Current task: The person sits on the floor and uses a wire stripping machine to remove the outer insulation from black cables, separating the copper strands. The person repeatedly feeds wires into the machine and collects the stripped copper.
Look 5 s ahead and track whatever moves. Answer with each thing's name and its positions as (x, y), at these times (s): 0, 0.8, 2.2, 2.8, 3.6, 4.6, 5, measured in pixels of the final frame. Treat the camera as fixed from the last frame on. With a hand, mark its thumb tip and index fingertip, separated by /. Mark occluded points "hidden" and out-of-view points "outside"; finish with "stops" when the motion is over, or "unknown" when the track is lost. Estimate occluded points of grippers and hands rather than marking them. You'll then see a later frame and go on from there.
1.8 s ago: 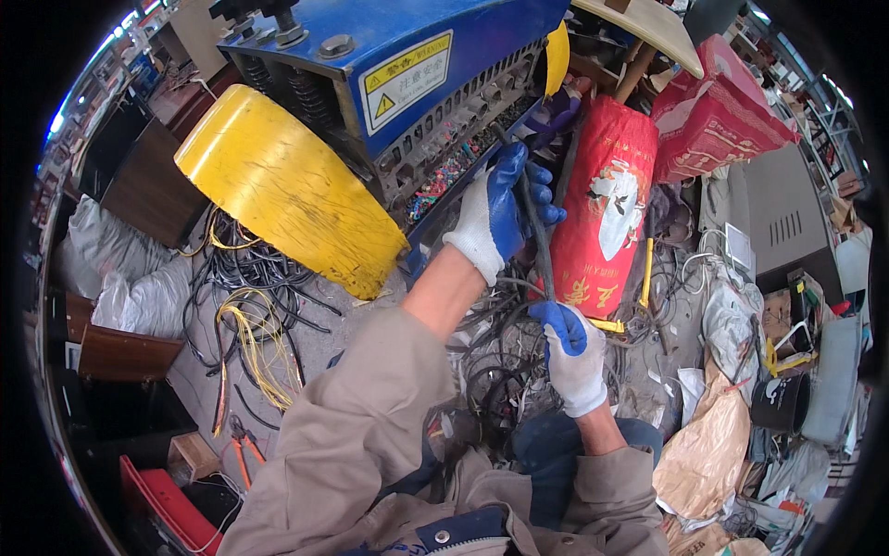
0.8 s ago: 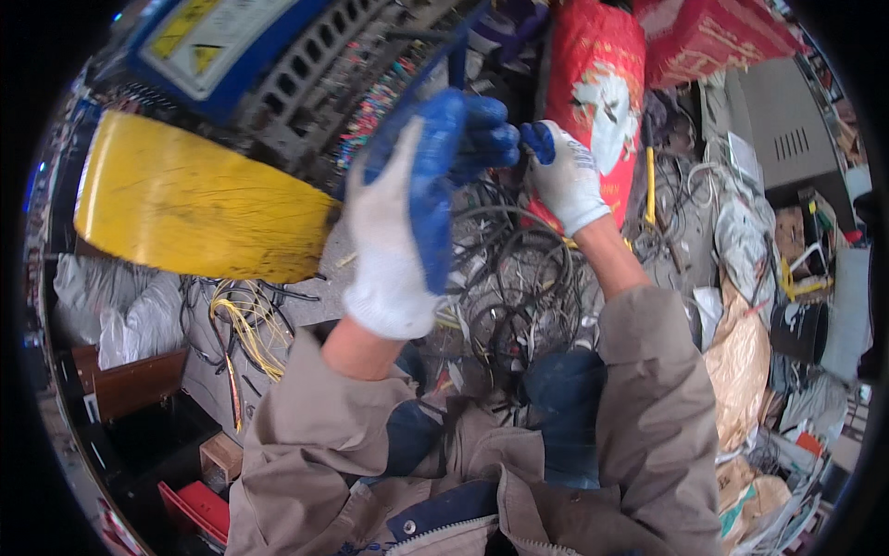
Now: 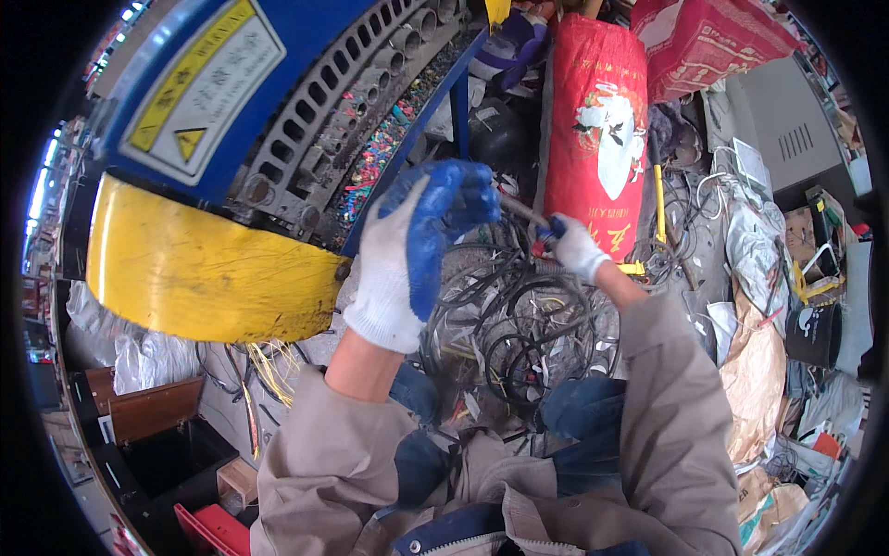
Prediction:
thick gray cable: (525, 211) (538, 131) hidden (159, 261) (217, 216) hidden outside
left hand: (440, 171)/(472, 169) (531, 121)/(541, 108) (576, 218)/(514, 166) outside/(544, 505) (243, 224)/(237, 228) (119, 416)/(111, 382) outside/(455, 534)
right hand: (541, 238)/(543, 229) (588, 211)/(572, 207) (552, 140)/(552, 133) (545, 245)/(552, 241) (561, 321)/(571, 305) (436, 393)/(427, 345) (537, 423)/(526, 395)

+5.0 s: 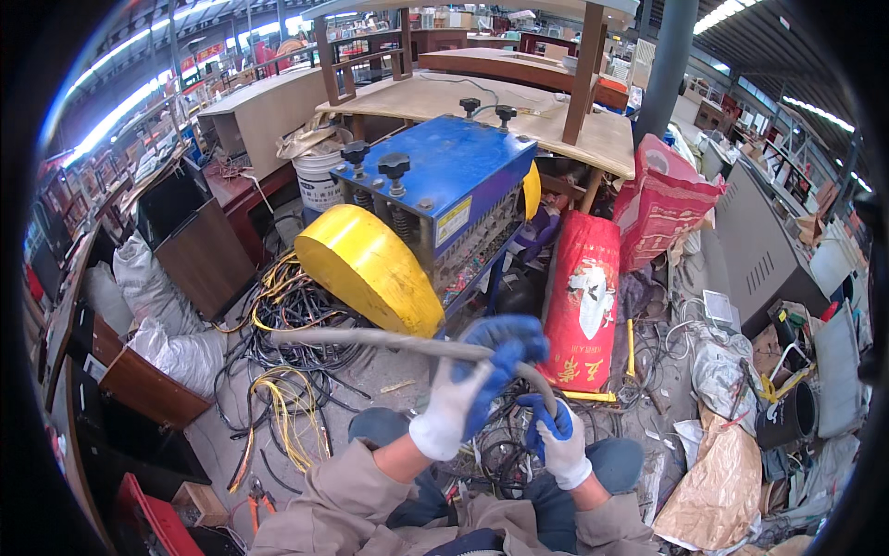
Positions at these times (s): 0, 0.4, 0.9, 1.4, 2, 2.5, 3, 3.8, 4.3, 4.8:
thick gray cable: (438, 347) (525, 313) (593, 341) hidden hidden hidden hidden hidden hidden hidden
thick black cable: hidden hidden hidden hidden (546, 376) (574, 333) (535, 298) (526, 285) (518, 281) hidden
left hand: (509, 346)/(523, 321) (556, 308)/(568, 306) (500, 296)/(519, 296) (500, 292)/(519, 294) (507, 303)/(520, 306) (584, 333)/(592, 326) (538, 267)/(544, 268) (512, 252)/(521, 254) (532, 299)/(519, 298) (599, 358)/(591, 306)
right hand: (532, 418)/(527, 401) (594, 379)/(591, 368) (632, 401)/(629, 396) (618, 386)/(626, 379) (558, 380)/(558, 372) (583, 362)/(584, 347) (545, 351)/(539, 349) (550, 330)/(551, 325) (532, 320)/(535, 316) (542, 277)/(551, 254)

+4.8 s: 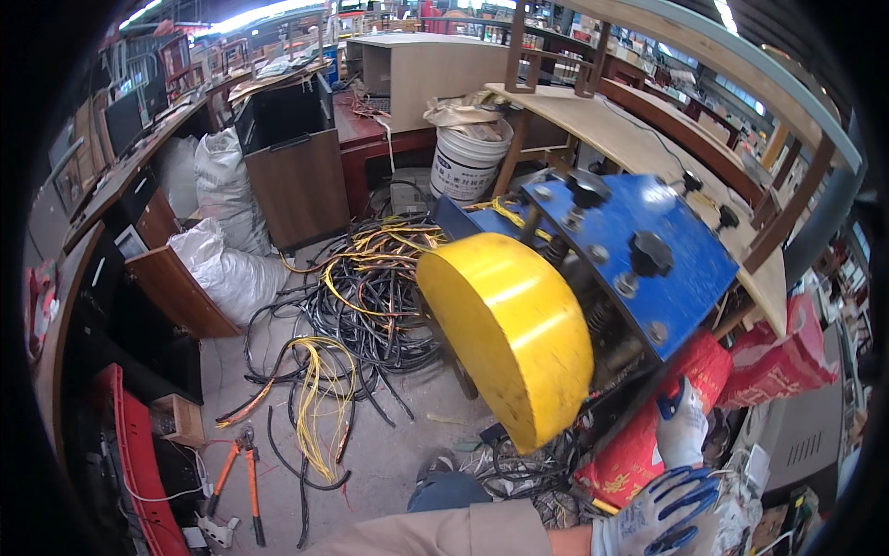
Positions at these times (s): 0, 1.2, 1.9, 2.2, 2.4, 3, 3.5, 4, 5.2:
thick black cable: hidden hidden hidden hidden (619, 514) (632, 436) (633, 412) (649, 402) (661, 408)
left hand: (687, 543)/(715, 498) (657, 476)/(657, 457) (646, 426)/(659, 412) (627, 474)/(636, 457) (612, 524)/(627, 501) (661, 423)/(662, 427) (640, 395)/(643, 394) (659, 394)/(664, 402) (674, 410)/(678, 421)
right hand: (663, 406)/(682, 384) (514, 522)/(528, 523) (501, 481)/(493, 490) (574, 514)/(574, 510) (637, 516)/(639, 508) (602, 493)/(602, 481) (629, 464)/(627, 459) (645, 436)/(647, 429) (667, 445)/(667, 440)

